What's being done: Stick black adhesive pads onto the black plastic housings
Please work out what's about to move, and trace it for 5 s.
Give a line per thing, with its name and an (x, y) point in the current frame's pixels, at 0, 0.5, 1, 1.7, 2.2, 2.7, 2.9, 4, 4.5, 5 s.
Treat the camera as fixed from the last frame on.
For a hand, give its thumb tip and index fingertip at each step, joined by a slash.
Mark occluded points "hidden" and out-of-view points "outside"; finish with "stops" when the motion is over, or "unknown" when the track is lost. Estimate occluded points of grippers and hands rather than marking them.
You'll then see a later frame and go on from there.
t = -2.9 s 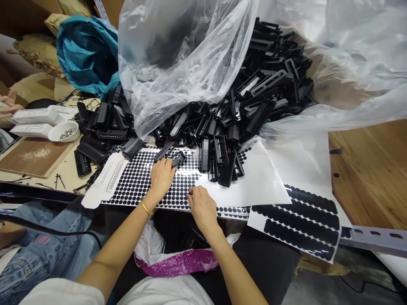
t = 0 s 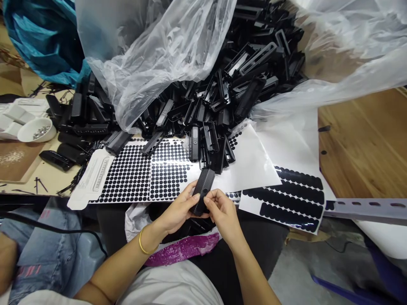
black plastic housing: (194, 144) (194, 144) (194, 144) (194, 140) (187, 141) (200, 191) (200, 191) (211, 203) (208, 209) (202, 213)
black adhesive pad: hidden hidden hidden hidden hidden hidden hidden (270, 212) (248, 214) (213, 199)
left hand: (202, 193)/(205, 183) (204, 205)/(205, 180) (199, 212)/(203, 189) (192, 151)/(188, 134) (188, 146)/(183, 147) (201, 184)/(203, 185) (202, 186)/(203, 185) (213, 194)/(215, 199) (211, 194)/(214, 192) (211, 198)/(212, 195)
right hand: (205, 196)/(207, 203) (203, 196)/(205, 202) (207, 196)/(213, 190) (185, 181)/(185, 180) (189, 183)/(190, 188) (208, 187)/(208, 191) (207, 187)/(206, 192) (263, 210)/(265, 205) (252, 212)/(252, 217) (218, 194)/(220, 201)

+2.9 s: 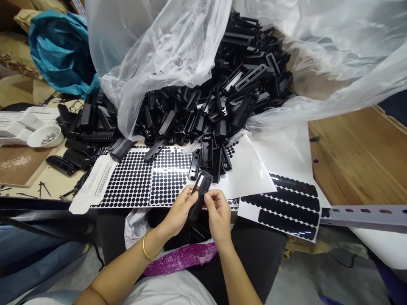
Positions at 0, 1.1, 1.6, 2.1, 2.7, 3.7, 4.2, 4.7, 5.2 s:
black plastic housing: (199, 197) (210, 208) (207, 214) (202, 218) (199, 218) hidden hidden hidden hidden
black plastic housing: (195, 165) (195, 165) (195, 165) (195, 165) (195, 165) (195, 162) (180, 182) (189, 194) (194, 198)
black adhesive pad: hidden (267, 218) (245, 220) (212, 204) (207, 202) hidden hidden hidden hidden
left hand: (201, 191)/(202, 191) (212, 199)/(214, 205) (210, 199)/(212, 198) (210, 203)/(210, 201) (211, 207)/(207, 200) (200, 165)/(196, 168) (180, 172)/(182, 177) (190, 181)/(193, 182) (197, 184)/(197, 185)
right hand: (206, 193)/(205, 197) (260, 216)/(262, 212) (250, 218)/(249, 223) (217, 200)/(218, 207) (212, 199)/(213, 205) (190, 192)/(187, 194) (190, 183)/(190, 188) (195, 190)/(196, 195) (207, 196)/(204, 197)

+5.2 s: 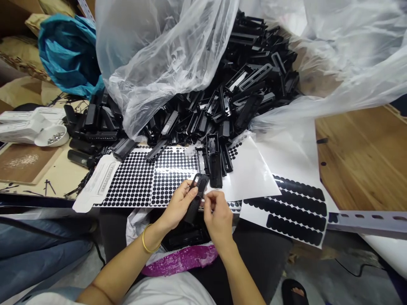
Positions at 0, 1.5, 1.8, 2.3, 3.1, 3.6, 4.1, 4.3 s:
black plastic housing: (195, 199) (203, 214) (203, 215) (200, 218) hidden hidden hidden hidden
black plastic housing: (202, 161) (202, 161) (202, 161) (202, 161) (202, 160) (193, 183) (202, 195) (202, 195)
left hand: (199, 185)/(199, 186) (210, 203)/(213, 199) (211, 203)/(214, 199) (212, 206)/(212, 201) (204, 161)/(201, 162) (191, 181)/(190, 187) (199, 192)/(202, 199) (199, 193)/(201, 201)
right hand: (209, 197)/(206, 199) (219, 199)/(221, 206) (218, 199)/(220, 206) (214, 200)/(216, 206) (189, 199)/(185, 202) (197, 194)/(198, 198) (208, 193)/(208, 198) (207, 194)/(208, 198)

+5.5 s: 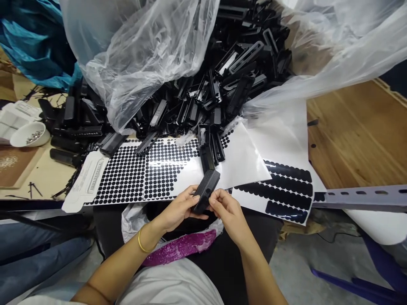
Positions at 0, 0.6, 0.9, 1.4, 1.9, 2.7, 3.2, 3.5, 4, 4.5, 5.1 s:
black plastic housing: (205, 191) (202, 191) (202, 191) (200, 190) (197, 189) hidden hidden hidden hidden hidden hidden
black plastic housing: (207, 159) (207, 159) (207, 159) (207, 159) (207, 159) (175, 153) (189, 187) (192, 189) (194, 191) (201, 204) (198, 208)
left hand: (203, 196)/(206, 191) (202, 195)/(206, 189) (201, 195)/(205, 188) (204, 201)/(205, 184) (195, 205)/(202, 184) (176, 154)/(175, 162) (189, 179)/(192, 180) (193, 180)/(194, 182) (195, 181)/(195, 186) (204, 192)/(207, 186) (203, 196)/(206, 188)
right hand: (209, 196)/(212, 204) (205, 195)/(207, 202) (204, 194)/(206, 200) (203, 194)/(204, 200) (202, 196)/(204, 194) (174, 189)/(172, 190) (195, 182)/(196, 186) (198, 185)/(198, 190) (248, 197)/(248, 198) (253, 206)/(255, 212) (212, 192)/(215, 197)

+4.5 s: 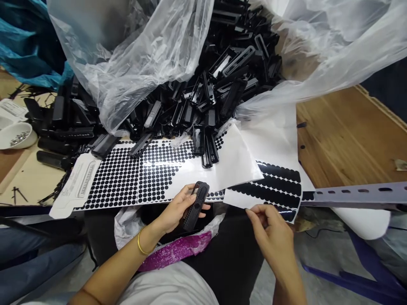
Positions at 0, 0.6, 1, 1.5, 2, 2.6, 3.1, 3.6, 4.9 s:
black plastic housing: (195, 206) (192, 210) (192, 209) (189, 212) (188, 214) (187, 208) hidden hidden hidden
black plastic housing: (198, 141) (198, 141) (198, 141) (198, 141) (198, 141) (198, 141) (197, 138) (183, 141) (188, 188)
left hand: (199, 193)/(201, 187) (197, 197)/(200, 189) (199, 197)/(201, 188) (200, 200)/(200, 192) (198, 200)/(196, 194) (194, 201)/(191, 202) (204, 141)/(198, 144) (180, 149)/(184, 149) (187, 184)/(187, 191)
right hand: (246, 206)/(248, 212) (207, 193)/(209, 198) (207, 192)/(210, 200) (202, 193)/(204, 199) (200, 194)/(201, 199) (211, 189)/(215, 183) (185, 194)/(180, 196) (175, 184)/(174, 186) (193, 186)/(193, 191)

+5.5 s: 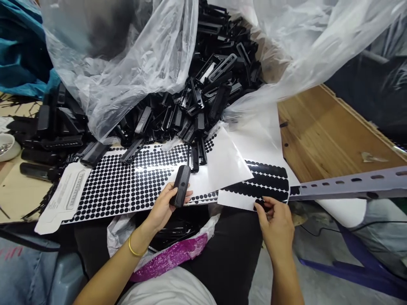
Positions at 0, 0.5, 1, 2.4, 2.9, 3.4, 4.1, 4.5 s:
black plastic housing: (180, 186) (188, 192) (189, 193) (186, 193) (178, 258) stops
black plastic housing: (194, 157) (194, 157) (194, 157) (194, 157) (194, 157) (163, 153) (171, 191) (172, 192)
black adhesive pad: (260, 202) (210, 206) (189, 205) hidden hidden hidden hidden hidden
left hand: (179, 186)/(183, 185) (187, 193)/(191, 188) (187, 196)/(192, 189) (187, 210)/(190, 182) (192, 172)/(195, 166) (166, 151)/(164, 157) (173, 184)/(176, 190) (173, 187)/(176, 193)
right hand: (257, 200)/(260, 199) (218, 203)/(220, 207) (193, 199)/(197, 203) (191, 197)/(193, 195) (207, 191)/(208, 193) (159, 200)/(157, 202) (181, 187)/(181, 192) (181, 190)/(181, 195)

